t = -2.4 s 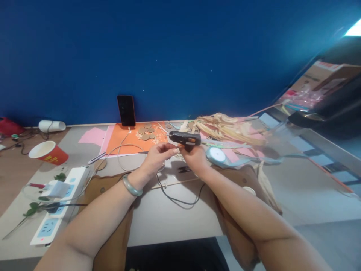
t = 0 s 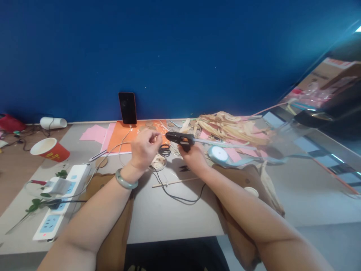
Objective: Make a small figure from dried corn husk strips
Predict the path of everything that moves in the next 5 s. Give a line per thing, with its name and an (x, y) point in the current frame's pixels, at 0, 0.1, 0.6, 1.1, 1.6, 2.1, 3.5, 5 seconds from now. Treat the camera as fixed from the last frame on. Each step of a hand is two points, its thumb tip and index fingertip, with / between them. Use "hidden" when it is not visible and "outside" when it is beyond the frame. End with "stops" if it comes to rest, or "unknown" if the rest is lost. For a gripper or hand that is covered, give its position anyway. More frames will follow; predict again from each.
black hot glue gun: (180, 139) (180, 139) (189, 134) (189, 137) (187, 137) (186, 137) (179, 141) (185, 134)
small corn husk strip: hidden hidden hidden (177, 146) (176, 147) (167, 145) (152, 133) (165, 142)
left hand: (159, 136)/(159, 138) (153, 130)/(152, 137) (154, 128)/(152, 129) (177, 146)/(178, 152) (176, 148)/(176, 151) (166, 145)/(163, 144) (156, 137)/(153, 138) (165, 143)/(162, 144)
right hand: (180, 146)/(178, 145) (180, 145)/(179, 144) (180, 145)/(179, 148) (177, 150)/(177, 151) (176, 151)/(178, 155) (187, 150)/(186, 149) (181, 155)/(181, 154) (180, 143)/(183, 149)

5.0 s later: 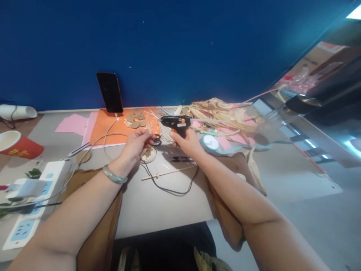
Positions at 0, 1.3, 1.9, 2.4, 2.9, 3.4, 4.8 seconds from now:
black hot glue gun: (177, 123) (179, 122) (172, 129) (171, 129) (171, 129) (171, 129) (178, 124)
small corn husk strip: (154, 132) (156, 130) (150, 125) stops
right hand: (171, 132)/(174, 139) (171, 131)/(172, 143) (169, 137)/(170, 143) (168, 138)/(170, 146) (167, 138)/(170, 145) (167, 138)/(172, 147) (173, 134)/(168, 134)

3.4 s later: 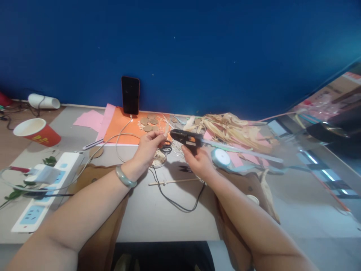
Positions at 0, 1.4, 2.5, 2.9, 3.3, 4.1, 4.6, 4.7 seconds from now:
black hot glue gun: (187, 139) (196, 134) (187, 140) (187, 140) (188, 139) (187, 140) (195, 137) (197, 136)
right hand: (182, 147)/(185, 156) (189, 144)/(183, 143) (182, 146)/(182, 159) (181, 146)/(182, 159) (182, 145)/(183, 159) (182, 146)/(183, 159) (186, 143)/(182, 150) (187, 143)/(183, 152)

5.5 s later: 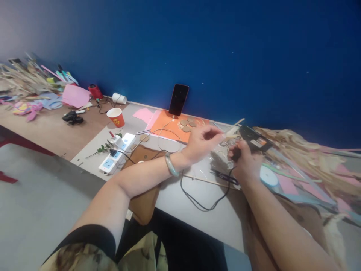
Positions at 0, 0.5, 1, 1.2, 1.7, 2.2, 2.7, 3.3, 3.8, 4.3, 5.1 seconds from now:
small corn husk strip: (232, 131) (225, 151) hidden hidden hidden hidden hidden hidden hidden hidden hidden
left hand: (227, 135)/(222, 135) (224, 154)/(219, 156) (128, 184)/(129, 180) (105, 157)/(102, 152) (114, 151)/(111, 152) (115, 152)/(111, 153) (114, 150)/(109, 152) (114, 151)/(109, 152) (113, 150)/(109, 151) (118, 163)/(106, 150) (114, 151)/(109, 153)
right hand: (240, 140)/(237, 143) (231, 147)/(234, 145) (229, 146)/(237, 144) (226, 146)/(235, 145) (227, 146)/(234, 146) (228, 147)/(236, 145) (229, 146)/(238, 146) (229, 146)/(237, 146) (227, 147)/(235, 147) (229, 147)/(238, 146) (231, 147)/(236, 147)

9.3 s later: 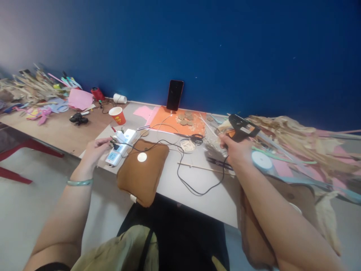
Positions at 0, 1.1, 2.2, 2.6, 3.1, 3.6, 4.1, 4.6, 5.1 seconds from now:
black hot glue gun: (243, 128) (243, 129) (242, 129) (242, 129) (238, 129) (234, 127) (239, 126) (245, 124) (252, 122)
small corn husk strip: hidden hidden hidden hidden hidden (212, 143) (221, 153) (226, 157) (210, 129)
left hand: (113, 144)/(114, 141) (113, 145)/(113, 143) (116, 147)/(113, 148) (122, 156)/(122, 156) (208, 147)/(205, 143) (215, 143)/(209, 146) (221, 157)/(216, 157) (227, 164)/(223, 164) (214, 136)/(207, 137)
right hand: (220, 134)/(226, 134) (221, 134)/(227, 135) (221, 134)/(225, 135) (219, 134)/(225, 135) (220, 135)/(224, 134) (215, 137)/(219, 135) (230, 132)/(225, 131) unknown

